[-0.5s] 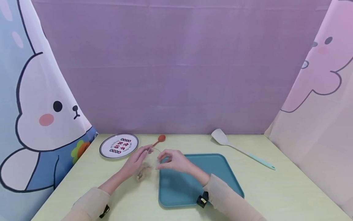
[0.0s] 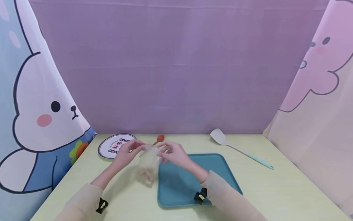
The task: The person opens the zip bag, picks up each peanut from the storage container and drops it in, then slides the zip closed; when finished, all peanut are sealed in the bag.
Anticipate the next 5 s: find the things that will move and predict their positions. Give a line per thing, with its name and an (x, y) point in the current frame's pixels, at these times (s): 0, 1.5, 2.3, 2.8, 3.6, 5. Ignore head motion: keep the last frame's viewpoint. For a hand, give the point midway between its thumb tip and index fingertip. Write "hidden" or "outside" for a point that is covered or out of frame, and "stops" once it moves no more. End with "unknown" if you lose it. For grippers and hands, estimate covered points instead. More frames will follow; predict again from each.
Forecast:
clear zip bag of peanuts: (147, 166) (178, 160) (181, 160) (181, 158) (177, 160) (145, 175)
left hand: (144, 146) (173, 147) (171, 148) (170, 147) (164, 148) (134, 157)
right hand: (156, 151) (177, 146) (176, 148) (182, 147) (185, 149) (154, 157)

